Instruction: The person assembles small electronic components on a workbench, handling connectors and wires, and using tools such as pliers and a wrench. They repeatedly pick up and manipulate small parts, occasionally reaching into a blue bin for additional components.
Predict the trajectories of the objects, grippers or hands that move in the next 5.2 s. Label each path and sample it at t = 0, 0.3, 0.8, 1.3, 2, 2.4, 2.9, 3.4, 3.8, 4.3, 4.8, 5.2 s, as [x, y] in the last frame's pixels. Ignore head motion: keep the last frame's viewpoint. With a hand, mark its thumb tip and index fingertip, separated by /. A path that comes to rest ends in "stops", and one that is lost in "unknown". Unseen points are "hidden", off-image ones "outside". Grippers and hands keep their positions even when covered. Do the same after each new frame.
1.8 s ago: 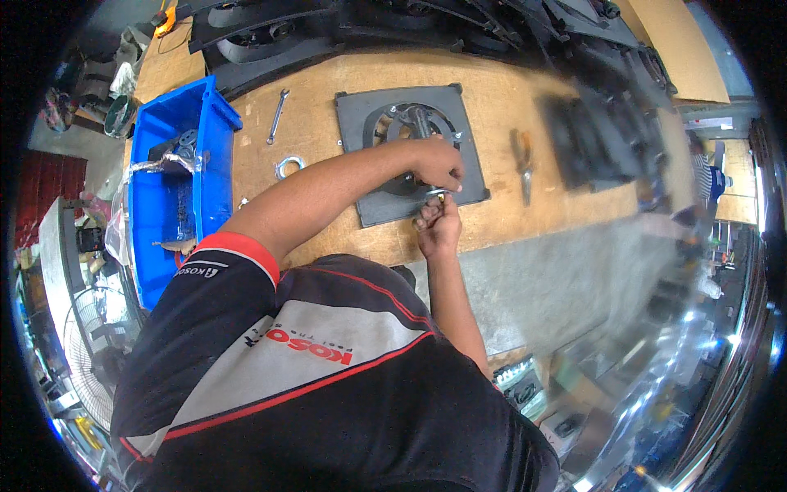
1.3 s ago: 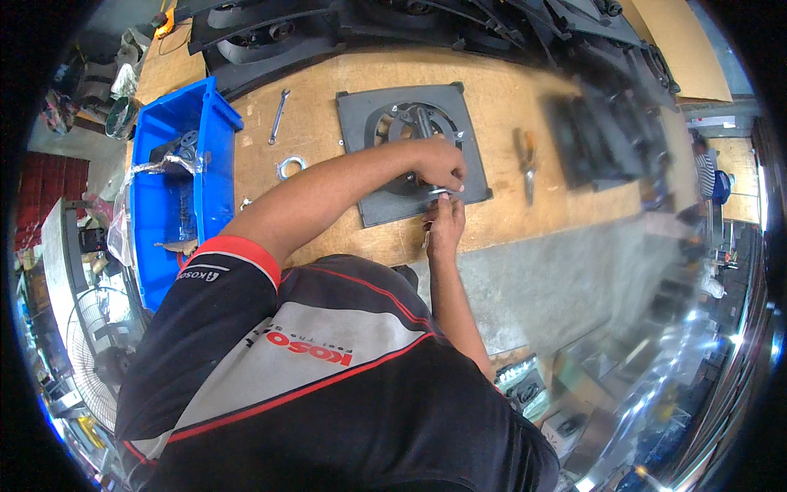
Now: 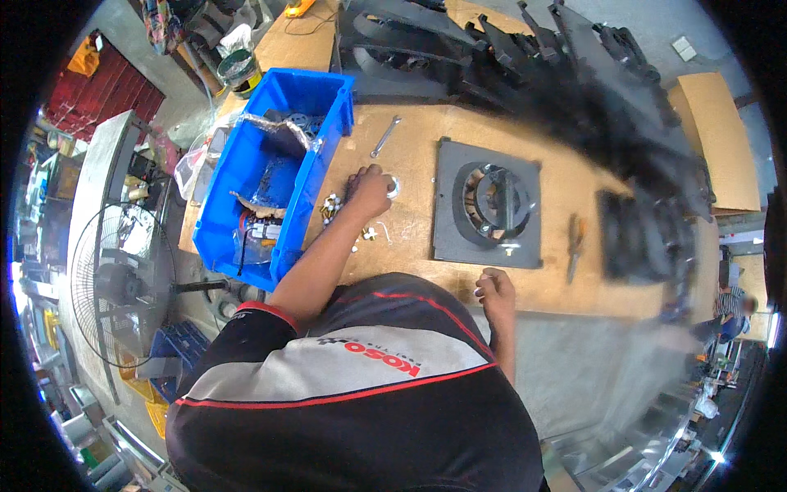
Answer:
white thread seal tape roll: [391, 187] [465, 222] [527, 284] [540, 297] [518, 268] [507, 264] [503, 264] [506, 264] [511, 265] [503, 263] [503, 264] [478, 260]
left hand: [387, 202]/[390, 186] [441, 233]/[462, 210] [500, 304]/[540, 259] [512, 294]/[530, 281] [510, 250]/[514, 250] [507, 252]/[515, 252] [494, 255]/[499, 243] [496, 254]/[503, 243] [499, 252]/[508, 240] [497, 251]/[505, 238] [492, 248]/[507, 251] [494, 248]/[504, 248]
right hand: [482, 279]/[482, 273] [483, 259]/[488, 244] [522, 293]/[529, 262] [526, 302]/[543, 278] [502, 263]/[510, 258] [495, 257]/[508, 253] [492, 256]/[504, 252] [496, 255]/[505, 252] [503, 256]/[510, 252] [494, 254]/[501, 250] [492, 255]/[500, 249] [485, 250]/[481, 247]

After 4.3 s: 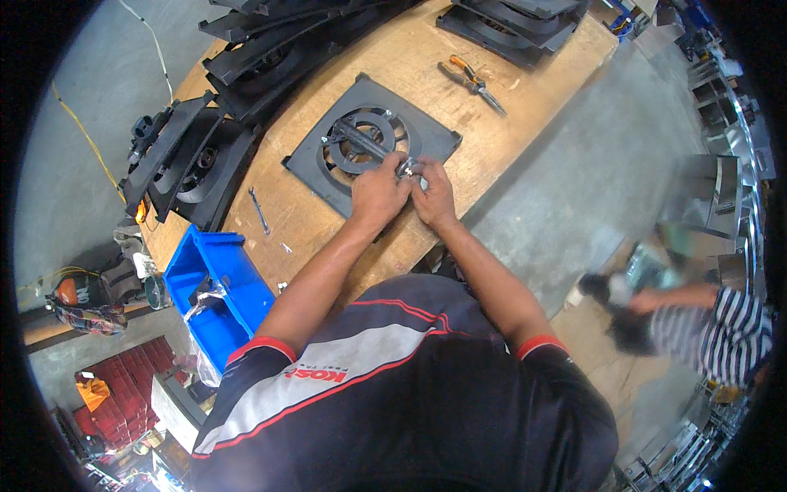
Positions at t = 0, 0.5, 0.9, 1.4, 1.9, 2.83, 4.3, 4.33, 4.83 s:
white thread seal tape roll: [421, 181] [422, 181] [402, 202] [401, 204] [401, 190] [439, 156] [441, 144] [440, 143] [432, 140]
left hand: [406, 179]/[400, 161] [398, 183]/[411, 169] [401, 180]/[408, 169] [397, 188]/[412, 172] [394, 184]/[411, 173] [400, 191]/[397, 175] [417, 178]/[419, 188] stops
right hand: [412, 179]/[413, 169] [412, 181]/[413, 169] [402, 186]/[401, 184] [403, 190]/[398, 202] [393, 215]/[401, 206] [439, 163]/[434, 161] [431, 150]/[436, 153] [430, 149]/[437, 152] [425, 139]/[434, 148]

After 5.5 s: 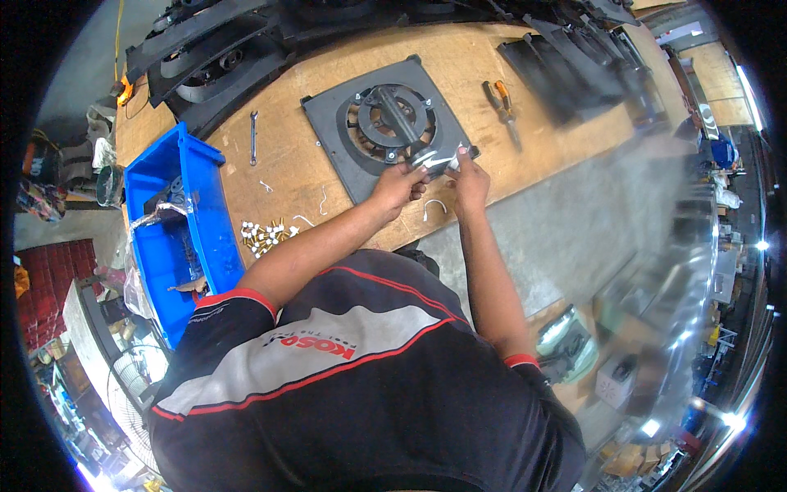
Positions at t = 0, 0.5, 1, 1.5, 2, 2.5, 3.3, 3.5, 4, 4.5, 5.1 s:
white thread seal tape roll: [457, 156] [456, 152] [422, 199] [411, 205] hidden hidden [445, 149] [455, 151] [470, 142] stops
left hand: [424, 169]/[423, 174] [420, 168]/[420, 159] [424, 165]/[423, 154] [422, 164]/[421, 157] [415, 153]/[420, 156] [430, 146]/[433, 149] [418, 173]/[437, 138] [424, 174]/[442, 149] [431, 166]/[436, 155] [434, 163]/[440, 147] [434, 166]/[442, 147]
right hand: [460, 149]/[452, 160] [447, 154]/[451, 158] [411, 205]/[421, 192] [395, 209]/[403, 200] [376, 198]/[384, 176] [378, 197]/[390, 167] [465, 147]/[439, 146] [478, 147]/[449, 148] [465, 150]/[462, 149] [468, 142]/[467, 149] [462, 139]/[462, 138]

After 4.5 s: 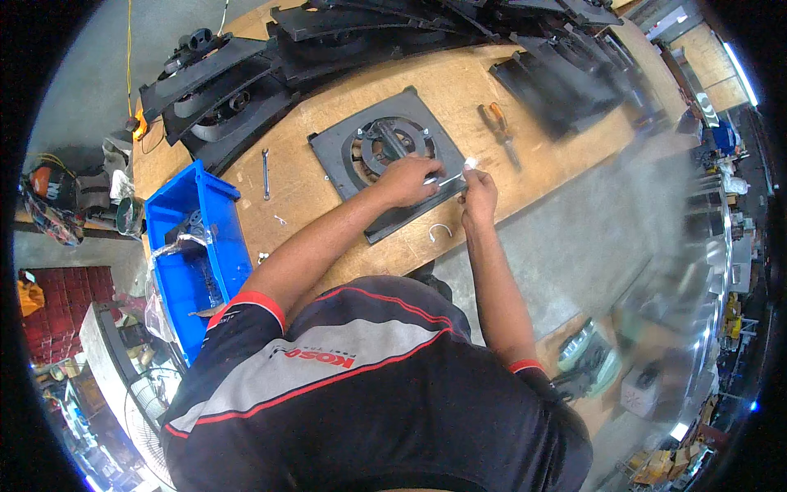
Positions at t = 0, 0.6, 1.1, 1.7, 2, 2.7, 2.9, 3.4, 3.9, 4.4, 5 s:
white thread seal tape roll: [470, 166] [467, 161] [454, 172] [442, 186] [444, 189] [402, 223] [407, 220] [424, 192] [450, 170] [448, 188] [427, 197]
left hand: [435, 189]/[440, 174] [436, 192]/[442, 173] [425, 200]/[438, 178] [425, 201]/[436, 179] [425, 200]/[436, 179] [416, 195]/[438, 177] [418, 190]/[421, 175] [427, 208]/[417, 201] [451, 180]/[437, 184] [448, 181]/[438, 172] [439, 170]/[435, 162]
right hand: [467, 166]/[466, 173] [460, 164]/[460, 163] [441, 186]/[448, 180] [434, 190]/[446, 183] [432, 193]/[453, 179] [400, 205]/[403, 205] [414, 198]/[406, 209] [437, 191]/[426, 202] [452, 178]/[452, 161] [440, 192]/[456, 160] [432, 190]/[431, 182]

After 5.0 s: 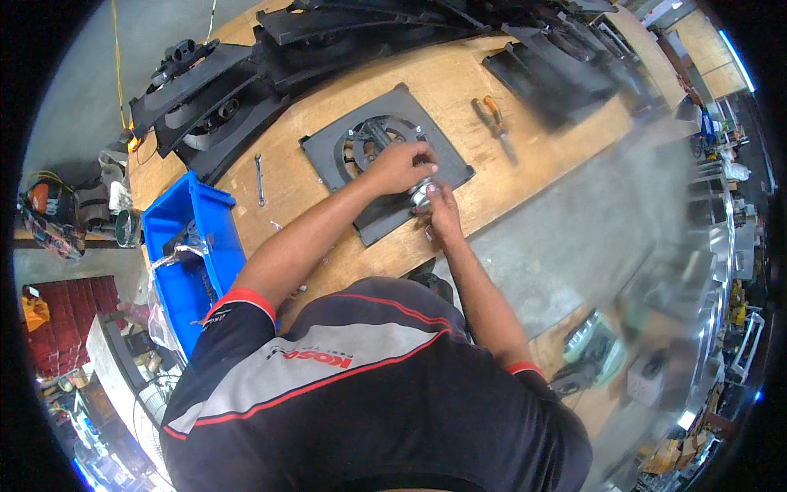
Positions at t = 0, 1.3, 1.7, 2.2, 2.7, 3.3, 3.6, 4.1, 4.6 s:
white thread seal tape roll: [423, 196] [435, 197] [445, 176] [446, 180] [435, 186] [393, 215] [372, 230] [442, 247] [348, 210]
left hand: [433, 168]/[429, 160] [442, 187]/[427, 171] [433, 190]/[450, 168] [432, 183]/[449, 159] [427, 185]/[440, 154] [424, 191]/[421, 174] [428, 190]/[427, 172] [429, 235]/[430, 201] [367, 218]/[341, 200]
right hand: [427, 188]/[427, 179] [418, 196]/[447, 161] [435, 176]/[447, 168] [434, 196]/[457, 156] [427, 195]/[435, 171] [411, 207]/[415, 204] [372, 235]/[375, 236] [448, 226]/[437, 226] [426, 209]/[427, 175]

